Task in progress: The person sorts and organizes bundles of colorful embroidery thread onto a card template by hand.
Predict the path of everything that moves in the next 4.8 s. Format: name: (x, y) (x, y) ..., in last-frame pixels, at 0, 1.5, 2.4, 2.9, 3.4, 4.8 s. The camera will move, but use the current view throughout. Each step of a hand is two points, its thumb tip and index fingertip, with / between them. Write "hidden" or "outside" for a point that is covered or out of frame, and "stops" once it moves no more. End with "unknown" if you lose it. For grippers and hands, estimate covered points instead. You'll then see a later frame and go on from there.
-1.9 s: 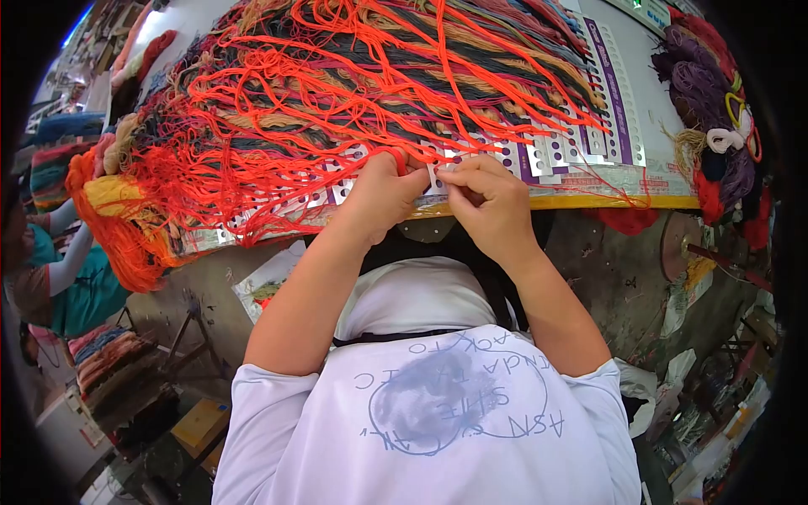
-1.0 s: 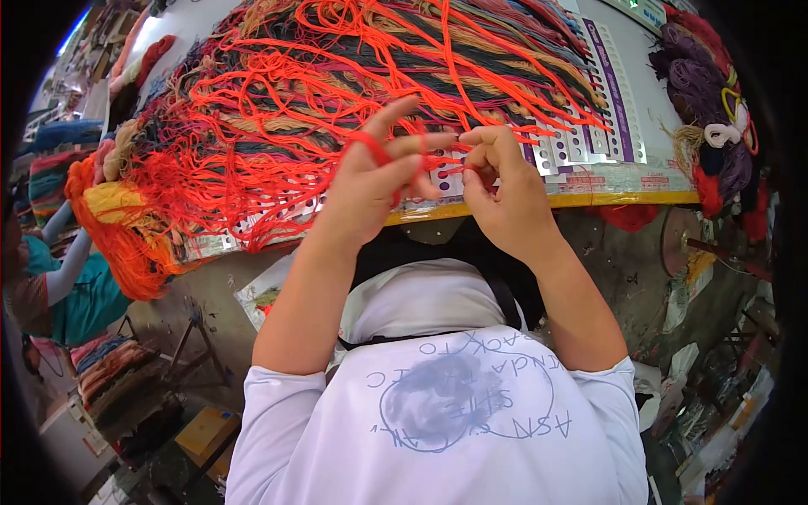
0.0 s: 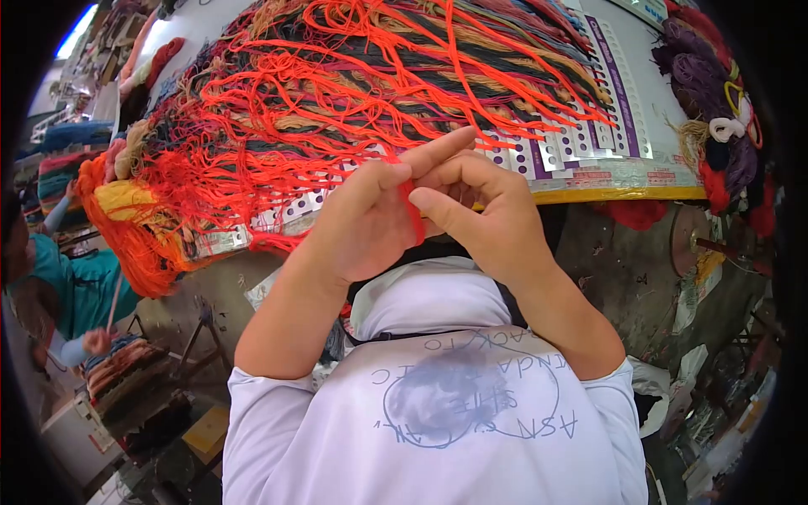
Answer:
orange thread bundle: (410, 205) (170, 208) (443, 166) (455, 155) (391, 159) (446, 195)
orange thread strand: hidden hidden (641, 165) (644, 166) (594, 167) hidden
left hand: (404, 157)/(469, 141) (118, 215)/(117, 202) (460, 182)/(460, 179) (474, 166)/(468, 170) (377, 127)/(385, 120) (442, 153)/(495, 141)
right hand: (422, 198)/(424, 195) (771, 246)/(768, 241) (494, 168)/(496, 165) (498, 176)/(493, 165) (501, 171)/(508, 168) (459, 193)/(454, 189)

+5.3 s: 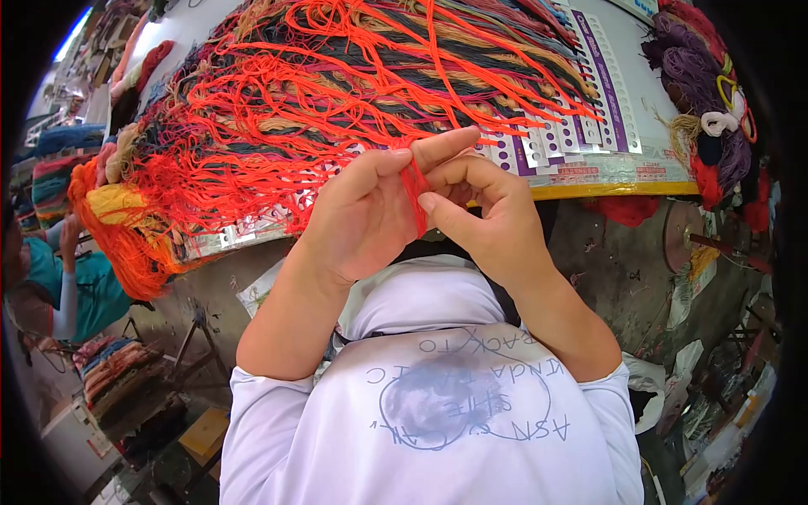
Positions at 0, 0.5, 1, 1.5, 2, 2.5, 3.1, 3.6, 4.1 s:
orange thread bundle: (414, 189) (414, 182) (154, 194) (439, 155) (456, 143) (461, 140) (384, 141) (403, 132) (330, 149)
orange thread strand: hidden hidden (640, 256) (603, 182) (595, 177) (582, 177) (452, 150) (473, 139) (435, 136)
left hand: (404, 144)/(474, 138) (408, 146)/(450, 151) (105, 180)/(101, 183) (466, 166)/(474, 160) (476, 160)/(476, 160) (487, 151)/(482, 159) (367, 111)/(374, 114) (413, 107)/(420, 72) (314, 97)/(330, 77)
right hand: (434, 197)/(430, 194) (477, 175)/(471, 176) (752, 290)/(749, 304) (504, 152)/(502, 151) (495, 154)/(497, 156) (497, 174)/(495, 165) (496, 158)/(500, 158) (502, 159)/(501, 133) (501, 157)/(496, 120)

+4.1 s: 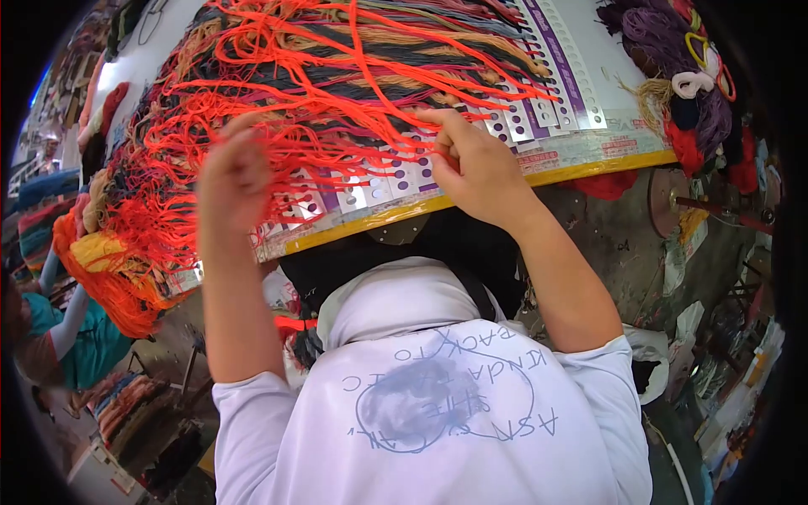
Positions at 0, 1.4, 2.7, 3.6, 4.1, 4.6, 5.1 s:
orange thread bundle: (268, 183) (369, 186) (186, 213) (408, 154) (418, 145) (324, 164) (379, 156)
orange thread strand: hidden hidden (560, 195) (596, 160) (600, 159) (563, 157) (450, 135)
left hand: (242, 136)/(256, 112) (371, 160)/(426, 126) (128, 193)/(131, 207) (435, 168)/(438, 164) (445, 161)/(442, 163) (315, 141)/(320, 144) (369, 128)/(405, 108)
right hand: (441, 160)/(430, 121) (388, 183)/(392, 183) (637, 160)/(641, 165) (454, 150)/(459, 147) (468, 163)/(465, 155) (464, 157)/(467, 152) (471, 147)/(460, 120)

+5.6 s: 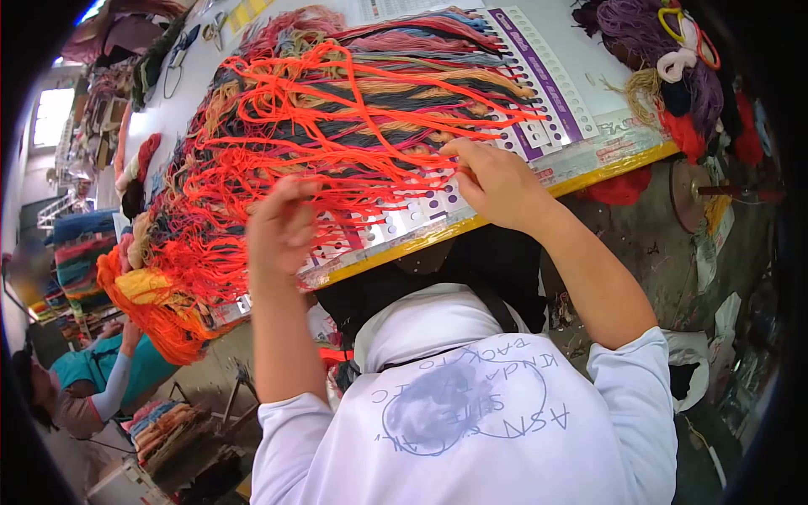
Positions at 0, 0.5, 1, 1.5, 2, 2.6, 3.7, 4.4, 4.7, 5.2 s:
orange thread bundle: (309, 215) (233, 225) (307, 240) (293, 234) (312, 229) (265, 241) (441, 173) (445, 157) (385, 180) (391, 180)
orange thread strand: hidden hidden hidden hidden hidden (349, 224) (587, 171) (580, 182) (445, 174) (455, 158)
left hand: (292, 182)/(298, 185) (196, 177)/(215, 152) (269, 220)/(336, 169) (279, 224)/(338, 185) (284, 214)/(346, 174) (239, 217)/(261, 219) (469, 178)/(472, 177) (459, 168)/(455, 173) (379, 154)/(379, 157) (388, 151)/(392, 145)
right hand: (463, 176)/(453, 150) (430, 181)/(424, 164) (309, 240)/(314, 232) (314, 237)/(316, 239) (334, 229)/(337, 234) (451, 166)/(459, 182) (487, 162)/(490, 164) (496, 178)/(490, 165) (487, 174)/(489, 169) (488, 166)/(494, 158)

